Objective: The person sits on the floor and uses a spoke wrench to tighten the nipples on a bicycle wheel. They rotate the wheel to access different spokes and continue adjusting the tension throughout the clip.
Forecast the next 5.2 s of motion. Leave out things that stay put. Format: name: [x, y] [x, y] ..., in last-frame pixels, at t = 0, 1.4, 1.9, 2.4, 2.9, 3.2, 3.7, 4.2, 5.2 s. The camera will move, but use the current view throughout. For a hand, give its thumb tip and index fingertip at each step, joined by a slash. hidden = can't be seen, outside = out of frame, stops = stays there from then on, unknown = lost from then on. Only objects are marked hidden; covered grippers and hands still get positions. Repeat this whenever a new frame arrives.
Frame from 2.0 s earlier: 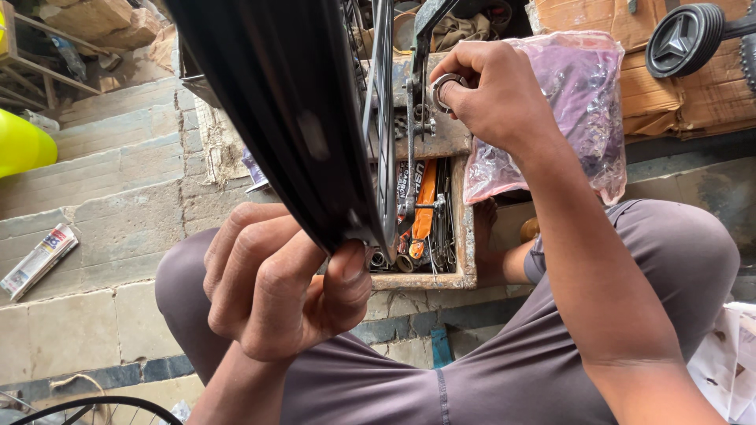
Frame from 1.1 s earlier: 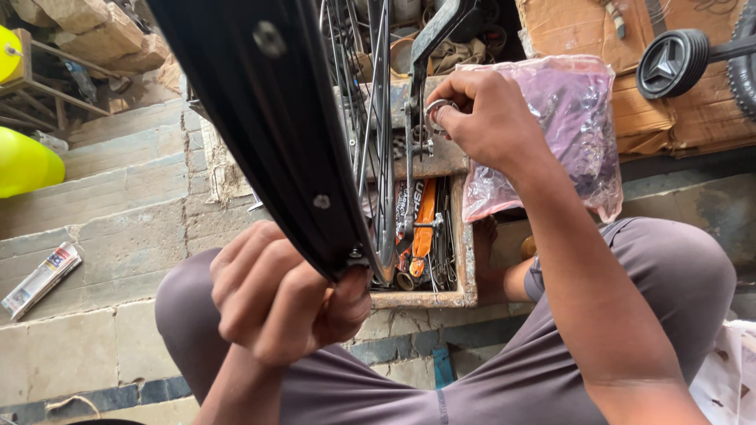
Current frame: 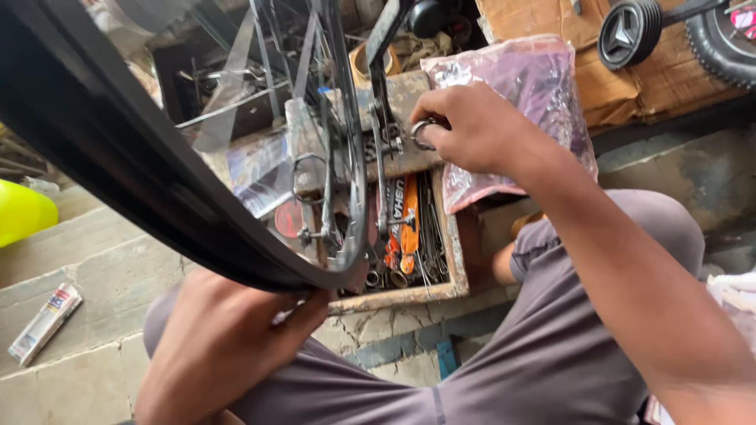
black spoked bicycle wheel: [236, 153] [283, 246] [279, 252] [278, 257] [282, 265] [283, 268] [282, 269] [284, 273] [273, 244]
round metal spoke wrench: [425, 133] [351, 209] [358, 200] [360, 190] [357, 210] [358, 199] [355, 203] [355, 199] [361, 153]
left hand: [320, 304]/[322, 282] [343, 190]/[334, 177] [344, 180]/[348, 178] [351, 191]/[347, 183] [344, 175]/[350, 169] [345, 173]/[357, 173] [346, 171]/[351, 169] [347, 185]/[355, 184] [324, 161]/[317, 151]
right hand: [425, 137]/[418, 123] [363, 206]/[344, 191] [374, 201]/[351, 182] [366, 188]/[361, 178] [358, 200]/[359, 198] [353, 187]/[353, 192] [371, 196]/[352, 182] [365, 204]/[366, 189] [370, 143]/[361, 131]

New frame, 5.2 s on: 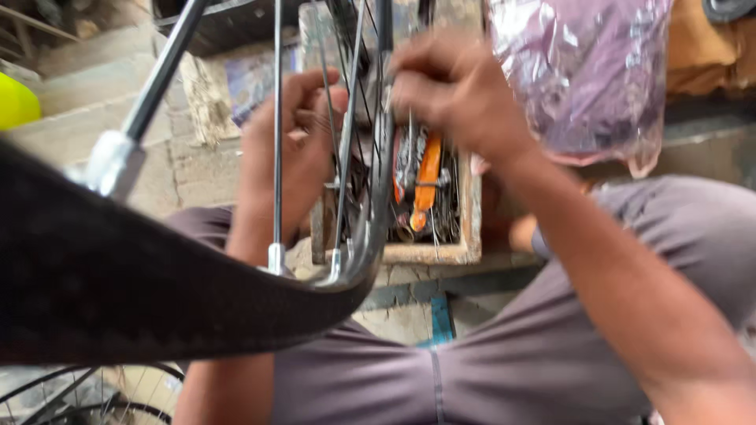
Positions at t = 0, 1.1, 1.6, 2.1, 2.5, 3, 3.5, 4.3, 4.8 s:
black spoked bicycle wheel: [278, 189] [285, 175] [288, 180] [277, 150] [269, 165] [270, 166] [269, 170] [263, 162] [236, 151]
round metal spoke wrench: [391, 92] [383, 151] [377, 157] [384, 93] [376, 142] [376, 146] [376, 157] [381, 135] [387, 151]
left hand: [346, 97]/[338, 83] [384, 135]/[385, 129] [387, 134]/[369, 132] [373, 123]/[373, 102] [360, 111]/[366, 95] [359, 107]/[369, 109] [371, 121]/[359, 129] [372, 128]/[372, 108] [347, 123]/[353, 114]
right hand: [403, 81]/[394, 64] [384, 155]/[396, 144] [391, 155]/[395, 140] [390, 100]/[394, 82] [388, 147]/[392, 132] [382, 151]/[383, 132] [386, 152]/[381, 139] [390, 130]/[394, 116] [392, 147]/[398, 142]

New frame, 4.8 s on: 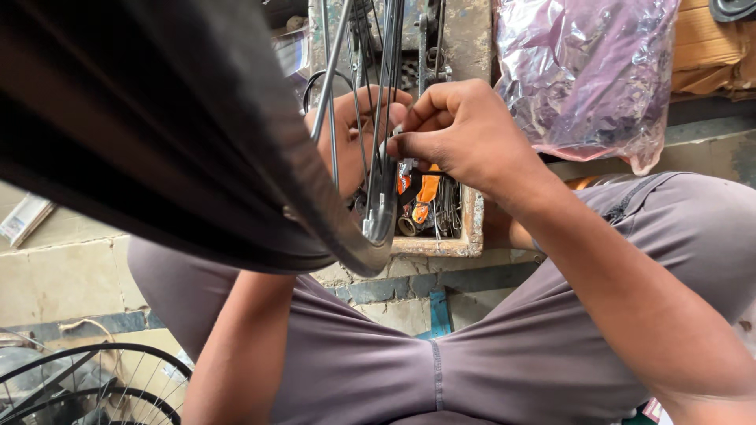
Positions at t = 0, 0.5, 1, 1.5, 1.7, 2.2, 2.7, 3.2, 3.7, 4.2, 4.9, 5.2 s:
black spoked bicycle wheel: [242, 136] [250, 134] [251, 137] [236, 135] [251, 132] [248, 127] [284, 112] [270, 120] [266, 113] [328, 117] [308, 110] [310, 111]
round metal spoke wrench: [392, 141] [399, 138] [399, 141] [388, 141] [390, 145] [394, 147] [424, 109] [405, 107] [387, 105] hidden hidden hidden
left hand: [353, 112]/[360, 102] [333, 118]/[341, 110] [342, 105]/[350, 98] [318, 89]/[327, 85] [290, 98]/[299, 93] [378, 106]/[377, 101] [338, 107]/[344, 103] [309, 103]/[318, 100] [341, 113]/[345, 110] [342, 128]/[348, 127] [341, 112]/[346, 113] [313, 96]/[321, 99]
right hand: [398, 137]/[403, 133] [412, 142]/[412, 119] [392, 146]/[408, 131] [390, 146]/[403, 136] [391, 154]/[402, 153] [400, 135]/[397, 133] [428, 120]/[429, 98] [381, 137]/[396, 132] [387, 119]/[382, 108] [429, 147]/[433, 111] [397, 133]/[397, 137] [424, 67]/[448, 85]

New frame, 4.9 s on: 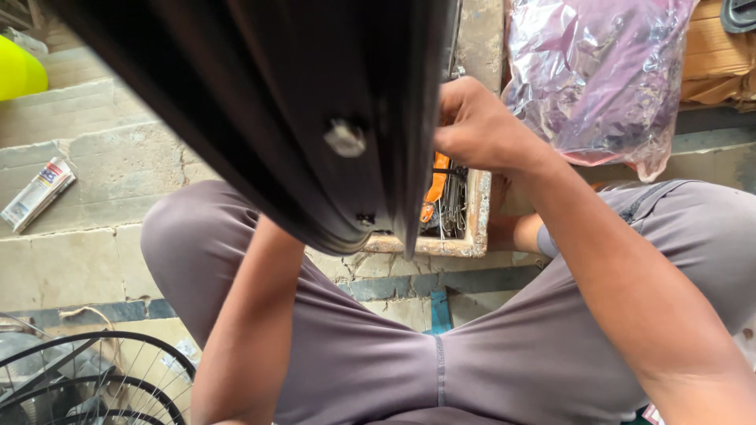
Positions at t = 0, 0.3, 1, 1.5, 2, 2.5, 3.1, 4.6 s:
black spoked bicycle wheel: [319, 106] [321, 107] [278, 121] [306, 114] [324, 109] [346, 114] [282, 118] [250, 122]
left hand: [351, 109]/[356, 110] [325, 92]/[332, 95] [322, 123]/[329, 124] [359, 109]/[361, 112] [340, 100]/[345, 105] [361, 112]/[364, 117] [373, 114]/[366, 116] [391, 107]/[377, 103]
right hand: [406, 132]/[406, 136] [436, 67]/[459, 86] [403, 124]/[409, 122] [411, 135]/[410, 128] [430, 92]/[443, 104] [434, 128]/[438, 102] [411, 137]/[412, 126] [393, 131]/[400, 129]

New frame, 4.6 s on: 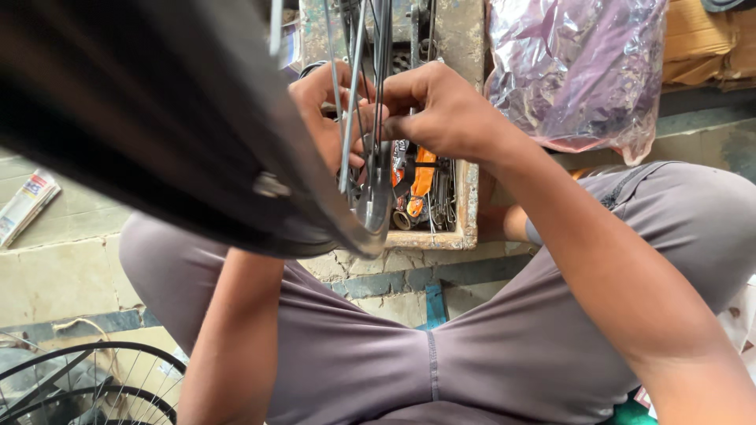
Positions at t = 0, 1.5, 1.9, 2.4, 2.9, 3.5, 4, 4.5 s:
black spoked bicycle wheel: [230, 124] [406, 99] [455, 92] [317, 101] [275, 106] [259, 96] [312, 98] [312, 101]
left hand: [374, 101]/[359, 98] [355, 123]/[355, 99] [360, 85]/[374, 86] [314, 122]/[334, 115] [311, 103]/[328, 91] [337, 118]/[345, 105] [348, 132]/[360, 122] [350, 135]/[359, 122]
right hand: [377, 126]/[384, 124] [422, 95]/[419, 68] [425, 133]/[426, 120] [399, 130]/[411, 135] [376, 131]/[392, 128] [370, 133]/[353, 123] [414, 112]/[423, 115] [396, 138]/[402, 139]

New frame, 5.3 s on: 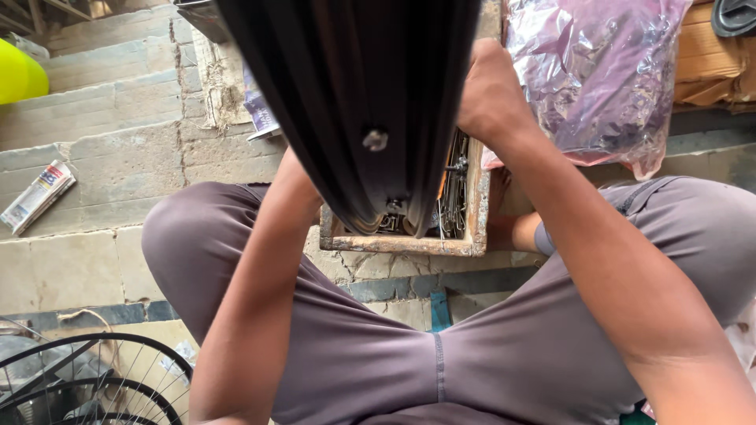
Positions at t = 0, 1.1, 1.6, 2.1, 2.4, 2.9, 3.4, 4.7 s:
black spoked bicycle wheel: [360, 100] [337, 99] [354, 98] [342, 99] [348, 99] [331, 99] [316, 92] [367, 102]
left hand: [362, 97]/[380, 90] [386, 129]/[390, 123] [354, 118]/[365, 108] [390, 135]/[396, 125] [393, 131]/[399, 113] [399, 125]/[415, 92] [362, 120]/[370, 99] [372, 106]/[385, 94]
right hand: [415, 77]/[429, 91] [395, 136]/[398, 142] [424, 70]/[435, 84] [413, 125]/[417, 127] [410, 129]/[419, 131] [397, 134]/[408, 140] [397, 132]/[389, 129] [430, 137]/[435, 138]

